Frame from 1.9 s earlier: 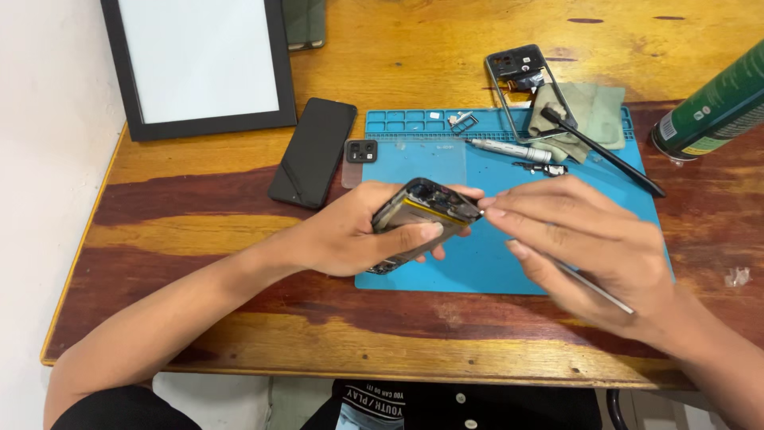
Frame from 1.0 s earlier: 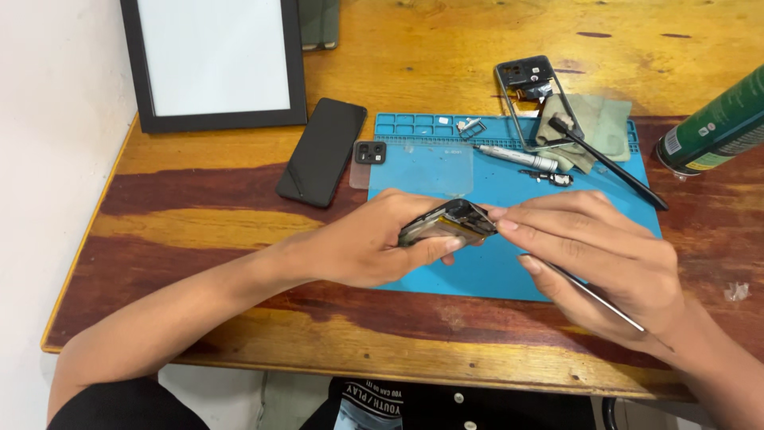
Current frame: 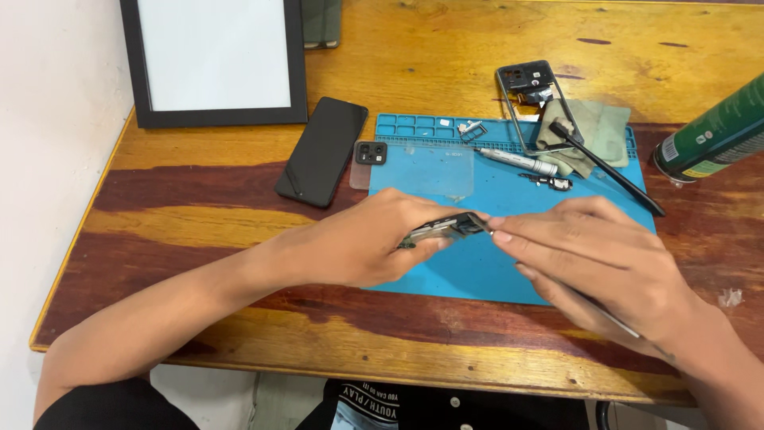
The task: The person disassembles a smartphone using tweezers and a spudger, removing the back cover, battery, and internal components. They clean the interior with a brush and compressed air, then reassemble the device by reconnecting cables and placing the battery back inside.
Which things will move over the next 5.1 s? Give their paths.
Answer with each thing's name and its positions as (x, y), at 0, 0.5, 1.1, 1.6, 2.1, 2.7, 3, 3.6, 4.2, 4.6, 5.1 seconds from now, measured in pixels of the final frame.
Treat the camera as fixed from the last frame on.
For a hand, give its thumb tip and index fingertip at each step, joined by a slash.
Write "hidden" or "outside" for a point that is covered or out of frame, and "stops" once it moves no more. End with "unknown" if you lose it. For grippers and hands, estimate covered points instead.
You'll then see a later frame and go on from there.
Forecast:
opened smartphone with exposed battery: (442, 229) (434, 231) (444, 232) (447, 227) (451, 232) (452, 229) (452, 232) (455, 237) (451, 233) (448, 217) (447, 212)
thin metal spudger: (578, 294) (560, 305) (580, 303) (588, 297) (587, 304) (584, 302) (580, 303) (586, 287) (549, 234) (583, 211) (590, 212)
left hand: (438, 245)/(478, 224) (433, 243)/(472, 222) (449, 248)/(497, 220) (455, 244)/(487, 215) (462, 255)/(500, 220) (463, 251)/(473, 242) (465, 253)/(491, 233) (462, 259)/(487, 236) (441, 255)/(463, 235) (426, 223)/(467, 196) (430, 220)/(442, 204)
right hand: (521, 259)/(500, 232) (508, 277)/(481, 237) (528, 274)/(503, 235) (535, 256)/(510, 226) (526, 258)/(513, 226) (527, 255)/(514, 220) (529, 257)/(514, 225) (530, 253)/(523, 211) (498, 228)/(505, 209) (539, 186)/(537, 151) (526, 207)/(513, 191)

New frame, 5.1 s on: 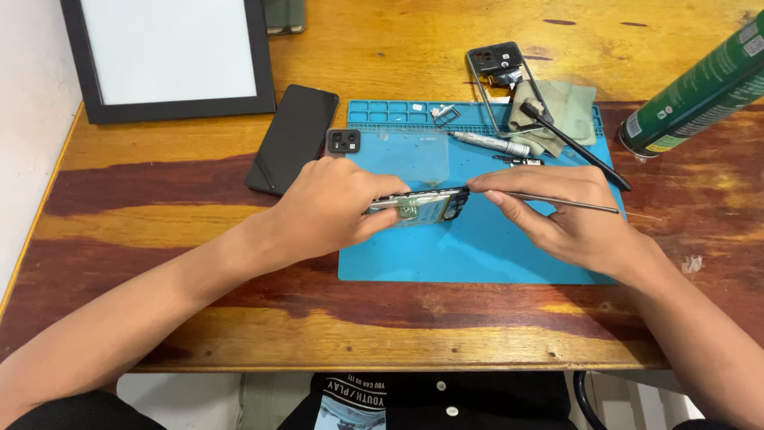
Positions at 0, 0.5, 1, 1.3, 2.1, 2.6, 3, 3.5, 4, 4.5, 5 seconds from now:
thin metal spudger: (552, 201) (554, 203) (561, 199) (557, 210) (541, 223) (548, 215) (532, 233) (542, 240) (520, 254) (517, 255) (505, 260)
left hand: (398, 215)/(410, 198) (399, 215)/(412, 198) (400, 215)/(410, 198) (398, 212)/(410, 193) (401, 215)/(412, 201) (403, 214)/(414, 196) (405, 221)/(410, 199) (422, 214)/(432, 191) (425, 214)/(436, 197) (430, 219)/(437, 200) (434, 222)/(443, 201)
right hand: (491, 198)/(479, 183) (494, 201)/(483, 187) (501, 196)/(489, 189) (494, 202)/(481, 186) (478, 214)/(466, 198) (475, 208)/(460, 193) (466, 209)/(453, 193) (477, 215)/(461, 196) (458, 222)/(446, 206) (456, 224)/(441, 204) (442, 225)/(431, 209)

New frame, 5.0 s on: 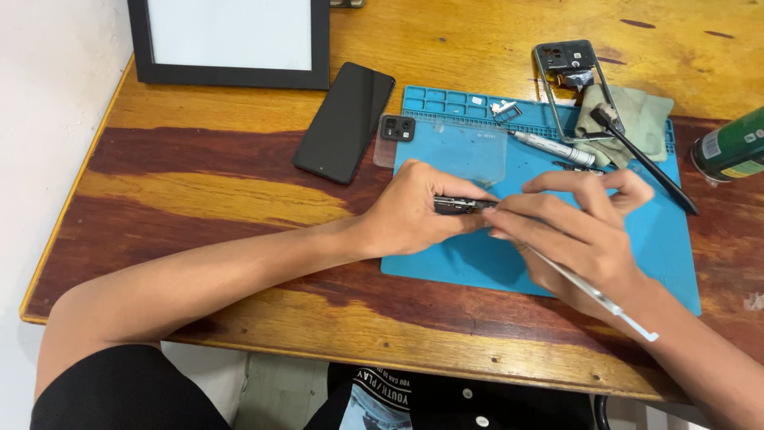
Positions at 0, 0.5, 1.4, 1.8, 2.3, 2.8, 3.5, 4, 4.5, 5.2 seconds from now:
opened smartphone with exposed battery: (475, 207) (496, 206) (523, 195) (478, 229) (450, 205) (451, 207) (441, 224) stops
thin metal spudger: (567, 274) (643, 220) (732, 184) (692, 223) (600, 259) (596, 258) (578, 299) (563, 304) (557, 309) (557, 301)
left hand: (486, 222)/(498, 202) (480, 212)/(486, 190) (466, 200)/(484, 187) (496, 228)/(529, 219) (480, 206)/(489, 188) (482, 210)/(491, 196) (466, 232)/(474, 224) (469, 230)/(478, 225) stops
right hand: (497, 228)/(491, 210) (562, 203)/(559, 194) (609, 179)/(593, 190) (599, 188)/(574, 169) (548, 223)/(538, 185) (544, 223)/(532, 191) (528, 261)/(526, 220) (513, 270)/(517, 228) (509, 276)/(515, 229) (514, 269)/(518, 225)

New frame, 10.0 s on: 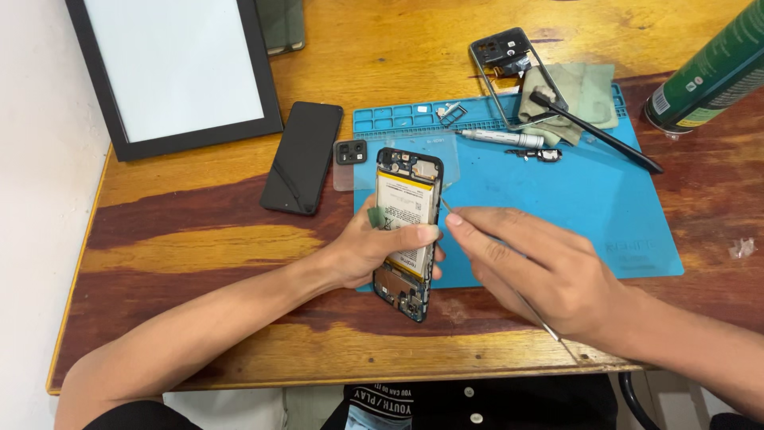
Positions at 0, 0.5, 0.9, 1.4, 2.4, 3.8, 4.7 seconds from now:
opened smartphone with exposed battery: (407, 232) (406, 233) (408, 234) (406, 239) (415, 246) (416, 242) (394, 179)
thin metal spudger: (510, 284) (510, 289) (505, 292) (579, 254) (597, 222) (598, 211) (505, 223)
left hand: (429, 232)/(437, 222) (429, 234)/(438, 222) (429, 232)/(439, 222) (421, 239)/(430, 226) (430, 241)/(443, 226) (435, 238)/(447, 228) (398, 170)/(412, 134)
right hand: (475, 261)/(454, 220) (473, 261)/(453, 220) (467, 259)/(451, 221) (503, 227)/(486, 203) (493, 216)/(475, 211) (489, 216)/(472, 213) (460, 211)/(462, 166)

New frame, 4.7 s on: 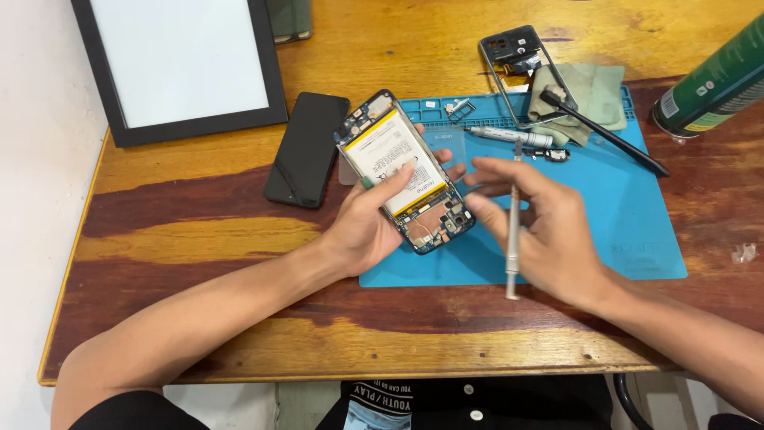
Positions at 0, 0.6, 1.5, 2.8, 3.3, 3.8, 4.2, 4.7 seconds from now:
opened smartphone with exposed battery: (403, 172) (479, 178) (416, 192) (399, 189) (395, 181) (395, 183) (399, 189) (399, 191)
thin metal spudger: (514, 221) (599, 145) (576, 225) (504, 301) (511, 318) (510, 316) (507, 304) (506, 297)
left hand: (408, 163)/(423, 127) (387, 170)/(439, 153) (410, 178)/(431, 170) (411, 180)/(417, 163) (405, 173)/(413, 158) (407, 174)/(414, 155) (417, 182)/(418, 164) (418, 191)/(422, 180)
right hand: (470, 207)/(473, 162) (550, 128)/(546, 107) (527, 184)/(507, 138) (460, 275)/(451, 244) (467, 277)/(455, 255) (466, 271)/(455, 251) (469, 261)/(455, 239) (470, 254)/(456, 224)

